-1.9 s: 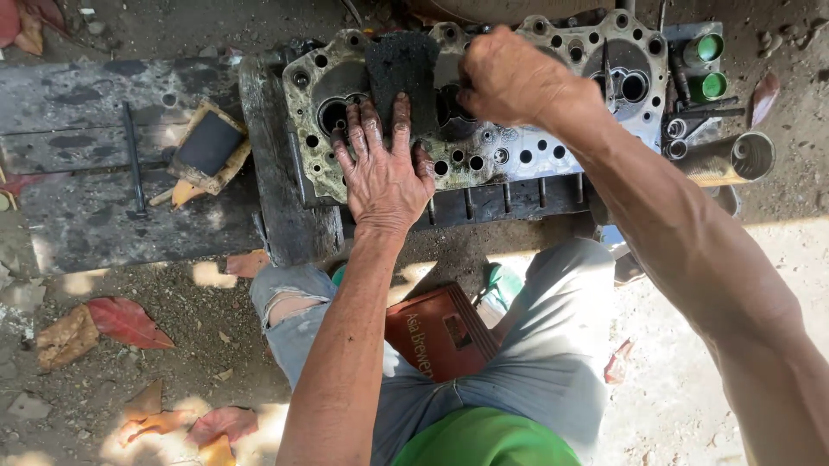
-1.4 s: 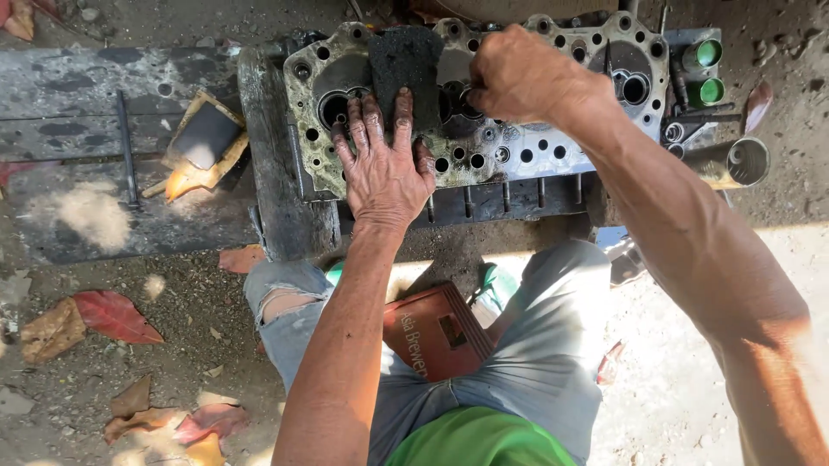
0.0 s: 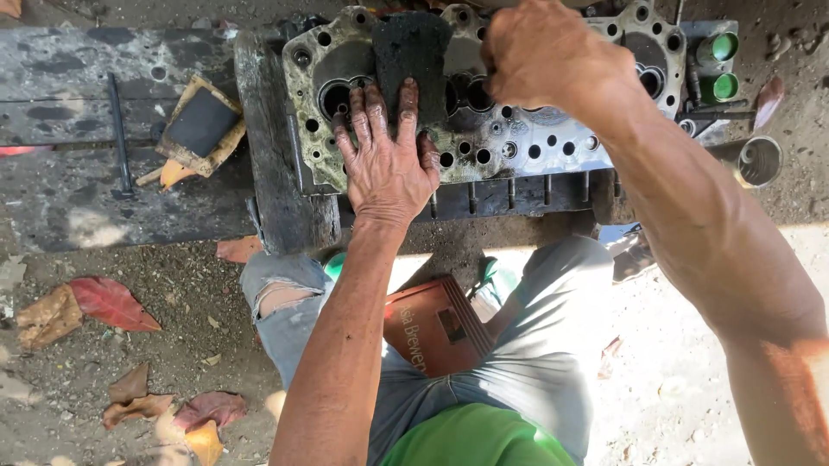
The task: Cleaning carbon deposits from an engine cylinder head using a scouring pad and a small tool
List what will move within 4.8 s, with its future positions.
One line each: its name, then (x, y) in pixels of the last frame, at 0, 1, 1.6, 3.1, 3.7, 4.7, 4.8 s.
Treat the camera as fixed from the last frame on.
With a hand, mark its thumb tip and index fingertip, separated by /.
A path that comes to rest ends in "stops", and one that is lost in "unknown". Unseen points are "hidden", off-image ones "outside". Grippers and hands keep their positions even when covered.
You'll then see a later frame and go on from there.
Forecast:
small black scraping tool: (490, 67) (486, 69) hidden (477, 80) (464, 72) (474, 68) (474, 73)
right hand: (507, 72)/(522, 83) (517, 59)/(491, 71) (501, 75)/(519, 86) (480, 74)/(503, 89) (491, 75)/(507, 90) (505, 57)/(479, 58) (501, 64)/(478, 65)

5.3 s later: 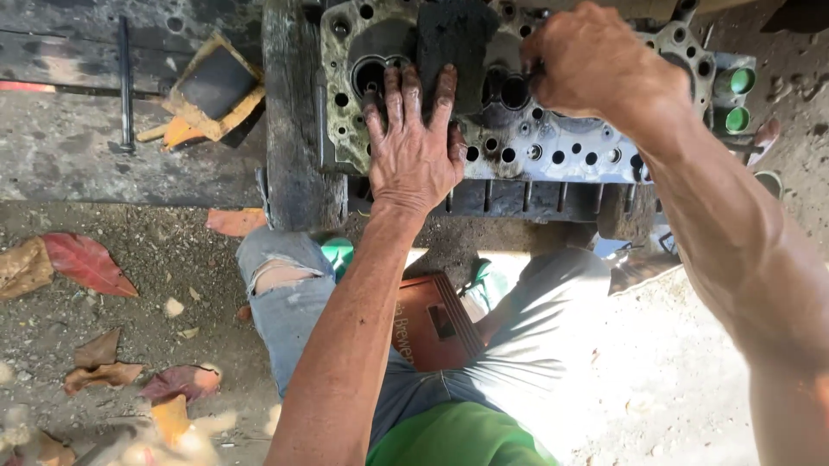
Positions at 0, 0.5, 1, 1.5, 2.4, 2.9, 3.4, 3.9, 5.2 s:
dark scouring pad: (455, 47) (455, 47) (455, 47) (452, 54) (496, 93) (503, 112) (477, 57) (516, 100) (490, 133)
small black scraping tool: (535, 70) (539, 73) (580, 72) (581, 89) (581, 99) (583, 101) (569, 102) (575, 103) (573, 119)
left hand: (452, 139)/(445, 71) (452, 139)/(445, 73) (452, 132)/(442, 65) (484, 109)/(439, 78) (477, 136)/(485, 100) (495, 137)/(491, 131) (495, 96)/(473, 85) (536, 115)/(497, 124) (484, 161)/(481, 127)
right hand: (560, 76)/(528, 74) (556, 77)/(540, 78) (593, 82)/(577, 81) (579, 98)/(584, 99) (574, 109)/(584, 112) (575, 112)/(587, 113) (559, 112)/(572, 110) (563, 115)/(574, 119) (565, 125)/(575, 129)

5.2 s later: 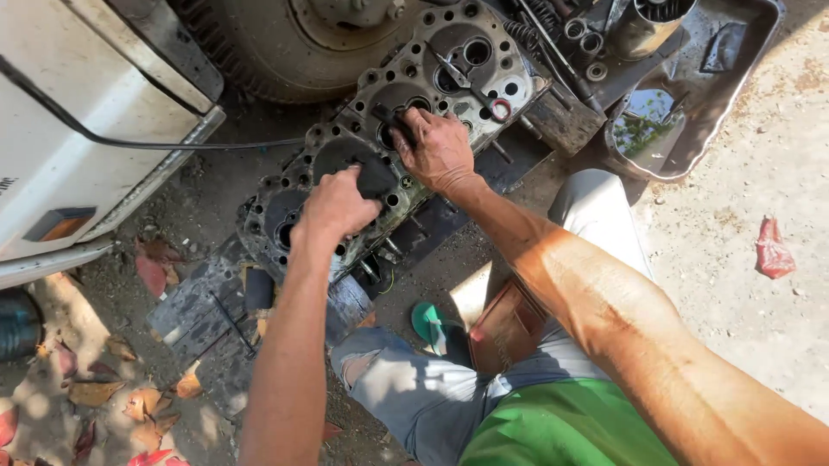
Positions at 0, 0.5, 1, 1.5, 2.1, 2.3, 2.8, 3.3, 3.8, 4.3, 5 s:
dark scouring pad: (370, 179) (356, 190) (375, 202) (372, 181) (374, 163) (363, 169) (301, 169) (301, 165) (307, 172) stops
small black scraping tool: (394, 123) (385, 121) (389, 119) (391, 124) (395, 122) (397, 115) (375, 143) (349, 152) (345, 161) (351, 150) (349, 154)
left hand: (373, 203)/(367, 178) (366, 196)/(358, 202) (367, 216)/(372, 199) (378, 204)/(361, 177) (374, 179)/(374, 169) (367, 197)/(350, 169) (334, 195)/(278, 168) (341, 191)/(279, 163) (346, 185)/(281, 158) (347, 184)/(280, 163) (343, 190)/(280, 167)
right hand: (392, 133)/(406, 124) (392, 131)/(401, 124) (389, 130)/(403, 120) (391, 134)/(404, 126) (395, 133)/(404, 119) (396, 126)/(406, 114) (378, 155)/(373, 137) (355, 153)/(373, 150) (346, 155)/(365, 156) (357, 148)/(358, 142) (346, 150)/(341, 147)

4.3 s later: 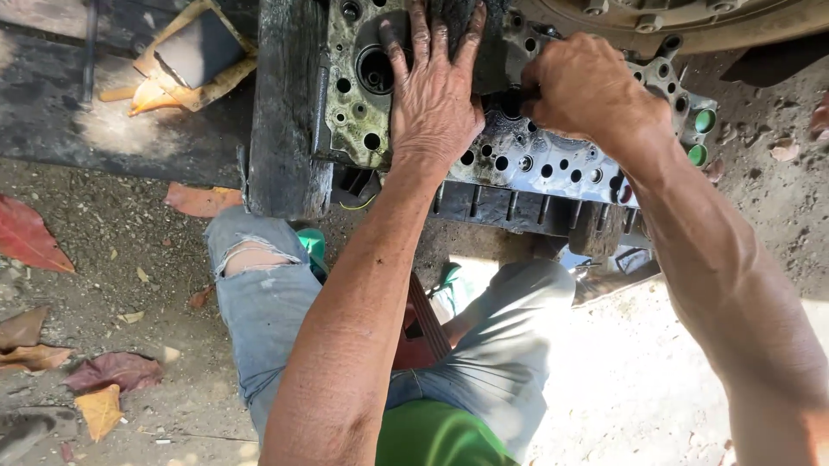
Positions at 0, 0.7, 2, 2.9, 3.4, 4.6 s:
small black scraping tool: (527, 93) (523, 93) (520, 85) (499, 96) (500, 89) (512, 94)
left hand: (466, 99)/(476, 5) (455, 98)/(465, 6) (455, 95)/(460, 15) (456, 99)/(464, 10) (459, 94)/(460, 11) (451, 96)/(458, 17)
right hand: (541, 101)/(539, 96) (533, 90)/(523, 77) (533, 80)/(536, 78) (513, 100)/(514, 102) (514, 86)/(513, 107) (522, 105)/(515, 84)

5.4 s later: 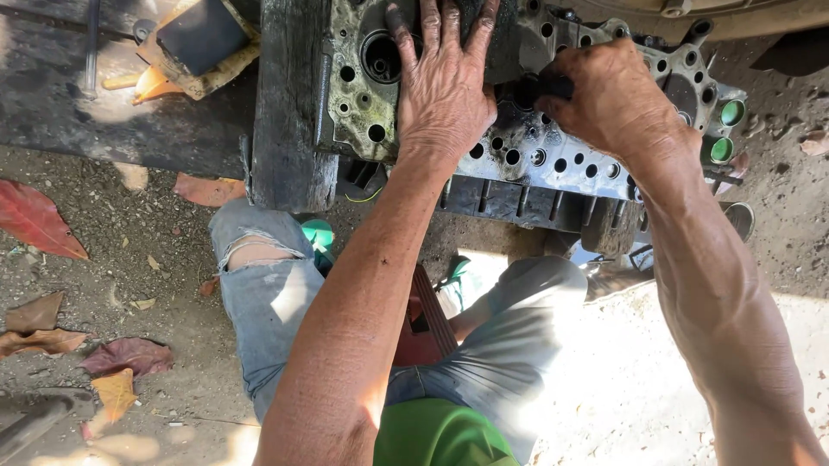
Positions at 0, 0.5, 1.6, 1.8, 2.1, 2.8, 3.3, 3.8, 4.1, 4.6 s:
small black scraping tool: (547, 87) (553, 83) (547, 86) (553, 72) (574, 69) (548, 83) (562, 85) (560, 84) (561, 86) (585, 98)
left hand: (475, 87)/outside (477, 91)/outside (478, 91)/outside (478, 88)/(489, 1) (477, 86)/(487, 2) (478, 89)/(485, 4) (475, 92)/outside (476, 91)/outside (477, 91)/outside (486, 104)/outside
right hand: (551, 102)/(555, 82) (552, 86)/(553, 74) (549, 91)/(547, 90) (554, 95)/(541, 80) (569, 87)/(554, 72) (551, 98)/(541, 81) (558, 96)/(544, 85) (556, 94)/(548, 89) (557, 98)/(560, 100) (579, 103)/(574, 91)

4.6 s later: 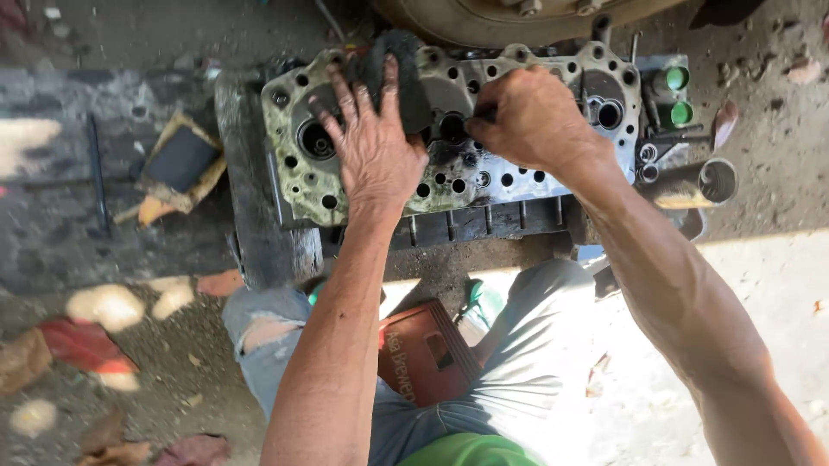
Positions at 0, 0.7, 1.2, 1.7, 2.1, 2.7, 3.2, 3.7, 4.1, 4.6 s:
small black scraping tool: (483, 114) (456, 118) (446, 120) (446, 115) (458, 123) (452, 118) (451, 119) (438, 117) (442, 123) (453, 118)
right hand: (479, 120)/(473, 111) (462, 117)/(472, 129) (463, 115)/(464, 131) (461, 118)/(457, 121) (457, 130)/(460, 134) (461, 112)/(461, 119) (465, 118)/(452, 119) (446, 125)/(438, 119) (446, 122)/(442, 121) (454, 129)/(450, 125)

